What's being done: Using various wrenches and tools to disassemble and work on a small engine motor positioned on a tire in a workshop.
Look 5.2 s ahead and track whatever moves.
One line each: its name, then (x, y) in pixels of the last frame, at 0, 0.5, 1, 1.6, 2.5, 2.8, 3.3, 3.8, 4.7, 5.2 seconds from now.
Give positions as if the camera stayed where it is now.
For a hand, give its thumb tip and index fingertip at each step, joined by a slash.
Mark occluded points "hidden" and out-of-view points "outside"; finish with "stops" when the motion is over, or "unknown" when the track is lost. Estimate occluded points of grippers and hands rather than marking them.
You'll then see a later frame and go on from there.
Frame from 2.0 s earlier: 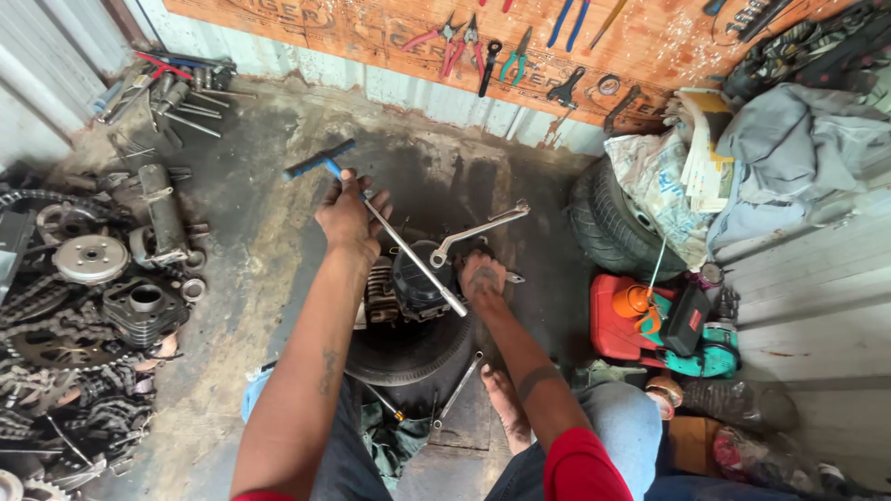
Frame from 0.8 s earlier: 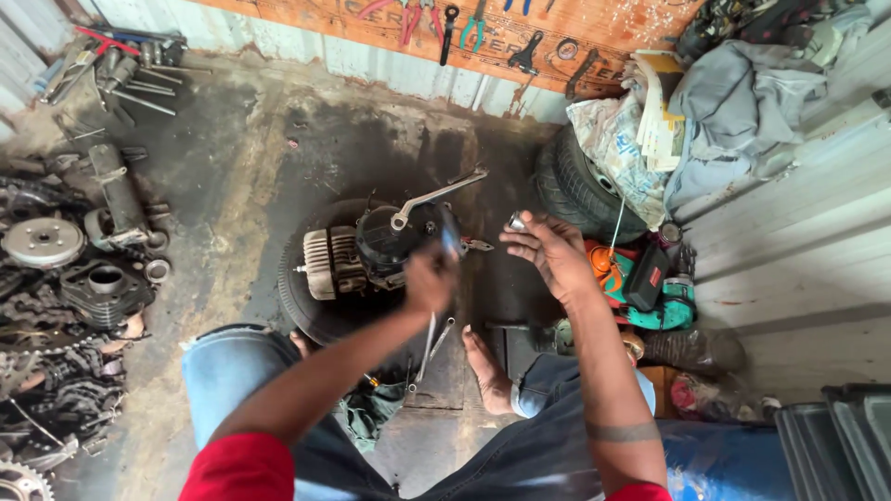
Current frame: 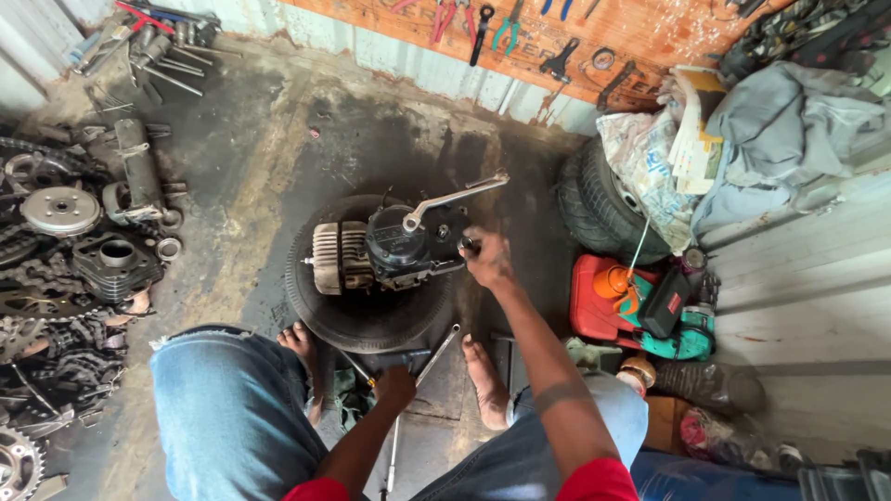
blue-handled T wrench: (394, 431) (410, 406) stops
grey metal T socket wrench: hidden hidden hidden (514, 353) (529, 279) (505, 220) (481, 236) (475, 235) (482, 229) (469, 239)
small metal socket: (468, 246) (442, 234) (475, 242) hidden hidden hidden hidden hidden hidden hidden
left hand: (415, 377)/(405, 374) (418, 321)/(407, 310) (447, 246)/(436, 218) (433, 229)/(429, 232) (433, 233)/(434, 222) (439, 241)/(432, 227) (431, 236)/(429, 224) stops
right hand: (461, 248)/(463, 231) (436, 236)/(441, 224) (470, 241)/(474, 229) (441, 345)/(447, 349) (521, 282)/(526, 285) (503, 241)/(503, 231) (480, 265)/(483, 240) (476, 270)/(474, 256) (481, 271)/(480, 244) (474, 276)/(471, 256)

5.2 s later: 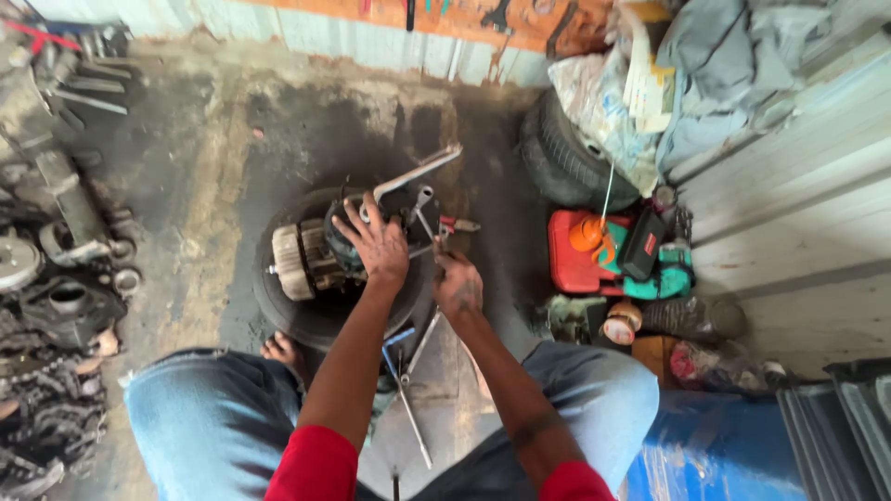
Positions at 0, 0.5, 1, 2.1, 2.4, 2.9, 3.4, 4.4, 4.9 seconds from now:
grey metal T socket wrench: (429, 230) (464, 203) (526, 182) (433, 229) (423, 233) (424, 233) (436, 223) (533, 184) (459, 193)
left hand: (396, 231)/(390, 226) (400, 232)/(392, 222) (400, 221)/(393, 204) (392, 224)/(383, 224) (390, 224)/(384, 223) (392, 217)/(385, 218) (388, 219)/(383, 216) (400, 220)/(395, 206) (393, 231)/(389, 233)
right hand: (441, 266)/(435, 246) (462, 241)/(462, 223) (518, 216)/(528, 187) (444, 255)/(441, 235) (438, 264)/(429, 240) (440, 267)/(431, 253) (443, 255)/(441, 231) (520, 225)/(536, 198) (458, 221)/(467, 200)

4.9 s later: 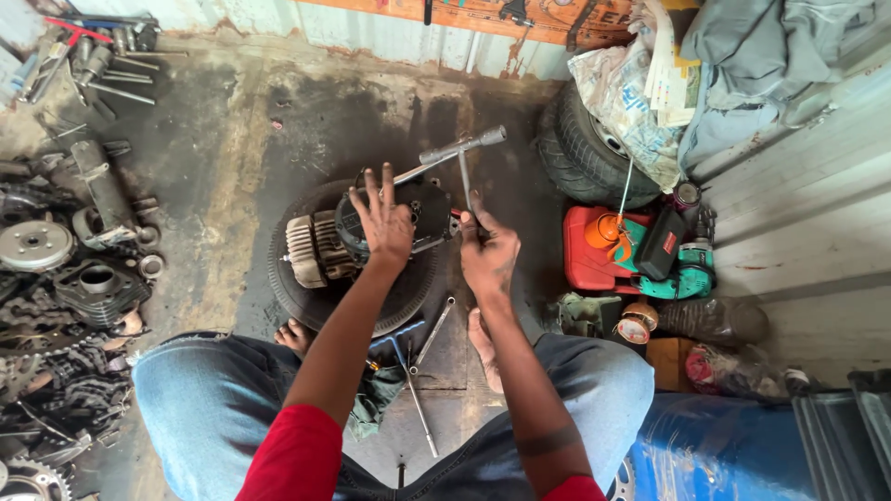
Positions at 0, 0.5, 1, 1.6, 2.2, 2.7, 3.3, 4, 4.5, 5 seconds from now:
grey metal T socket wrench: (466, 185) (446, 216) (439, 220) (438, 222) (448, 220) (447, 218) (491, 197) (477, 198) (444, 228) (440, 228)
left hand: (402, 222)/(398, 224) (405, 224)/(399, 221) (405, 222)/(399, 225) (407, 220)/(402, 224) (407, 220)/(401, 222) (406, 215)/(401, 228) (415, 220)/(405, 207) (421, 229)/(411, 220) (417, 229)/(406, 227) (420, 231)/(405, 228)
right hand: (465, 214)/(475, 193) (453, 240)/(453, 226) (450, 249)/(445, 229) (449, 252)/(443, 231) (457, 250)/(454, 232) (456, 257)/(450, 230) (491, 233)/(486, 222) (479, 234)/(488, 207) (453, 259)/(449, 237) (449, 258)/(444, 240)

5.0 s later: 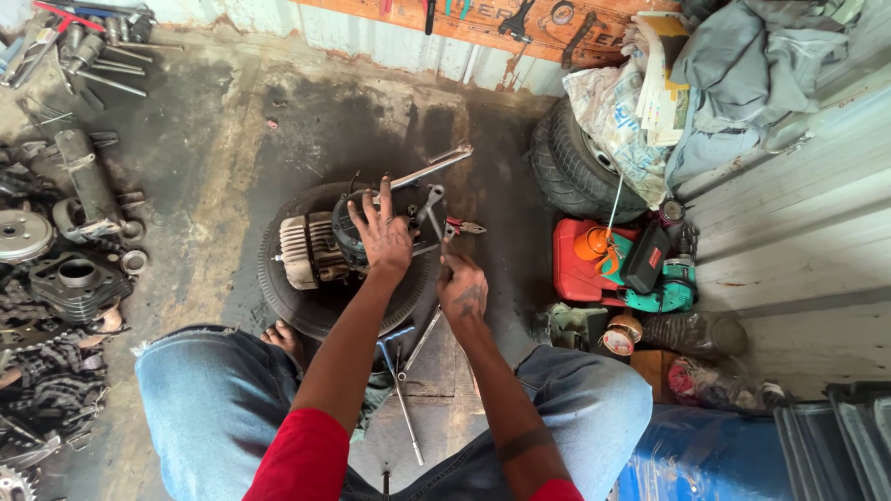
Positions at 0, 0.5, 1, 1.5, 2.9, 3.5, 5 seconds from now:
grey metal T socket wrench: (439, 232) (449, 218) (446, 227) (569, 195) (580, 198) (474, 231) (479, 223)
left hand: (416, 235)/(401, 231) (413, 231)/(401, 234) (412, 225)/(399, 222) (424, 226)/(417, 213) (410, 211)/(400, 207) (409, 208)/(402, 204) (416, 212)/(406, 203)
right hand: (446, 262)/(442, 244) (463, 255)/(466, 229) (450, 255)/(447, 230) (544, 234)/(560, 207) (514, 237)/(523, 212) (457, 253)/(462, 245) (450, 254)/(452, 256)

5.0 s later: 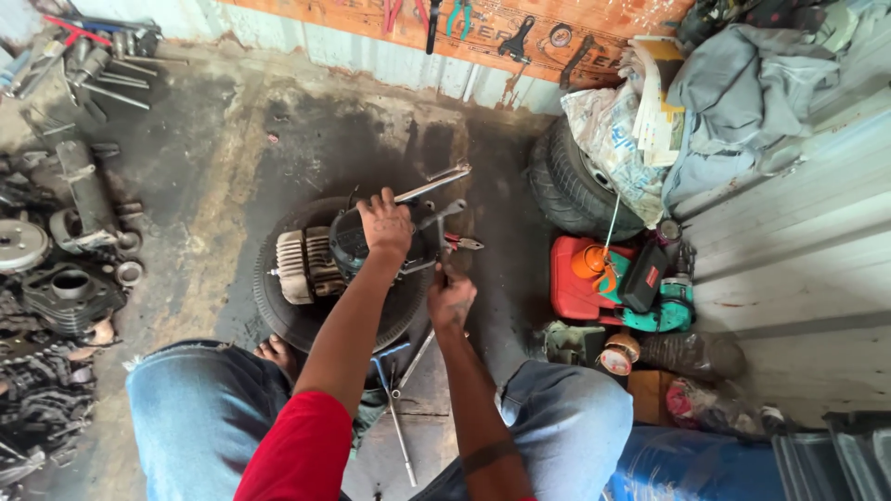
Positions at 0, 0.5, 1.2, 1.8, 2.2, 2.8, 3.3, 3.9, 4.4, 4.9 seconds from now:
grey metal T socket wrench: (441, 241) (430, 243) (440, 245) (436, 354) (422, 361) stops
left hand: (408, 222)/(398, 213) (404, 219)/(395, 216) (402, 216)/(396, 213) (395, 313)/(401, 263) (368, 325)/(374, 270) (362, 313)/(366, 258) (371, 315)/(380, 259) (368, 319)/(378, 269) (371, 316)/(384, 250) (377, 314)/(391, 254)
right hand: (440, 264)/(442, 266) (438, 269)/(438, 268) (438, 266)/(442, 258) (438, 327)/(434, 337) (443, 353)/(439, 364) (400, 372)/(400, 368) (421, 332)/(427, 332) (427, 260)/(422, 248) (429, 267)/(418, 254) (423, 270)/(411, 258)

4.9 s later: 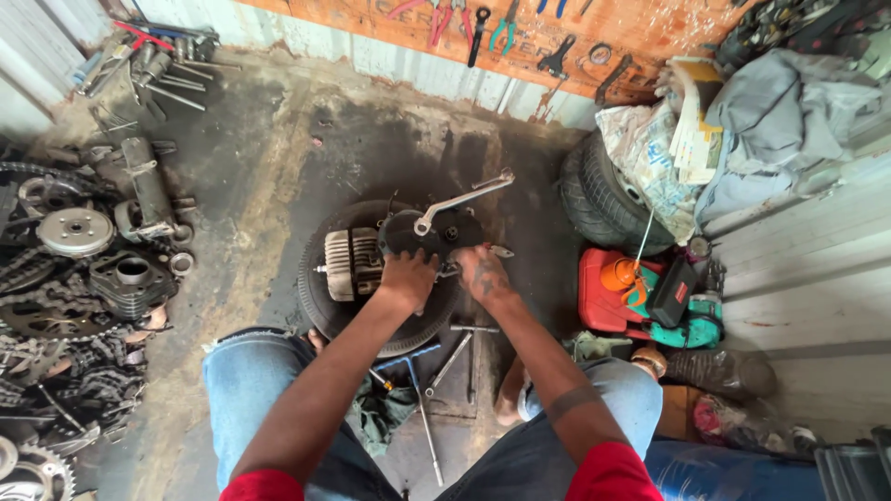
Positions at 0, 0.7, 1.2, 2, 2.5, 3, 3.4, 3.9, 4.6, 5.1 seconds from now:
left hand: (418, 308)/(434, 252) (421, 307)/(435, 257) (449, 263)/(447, 261) (458, 261)/(459, 262) (453, 258)/(454, 261) (461, 256)/(459, 210) (440, 287)/(421, 202) (430, 293)/(437, 209) (429, 291)/(445, 218) (429, 289)/(446, 222)
right hand: (462, 270)/(451, 258) (451, 267)/(451, 257) (463, 300)/(478, 288) (451, 326)/(463, 317) (438, 368)/(440, 367) (441, 353)/(445, 352) (454, 323)/(460, 324) (485, 264)/(490, 269) (454, 208)/(459, 206) (450, 203)/(467, 201)

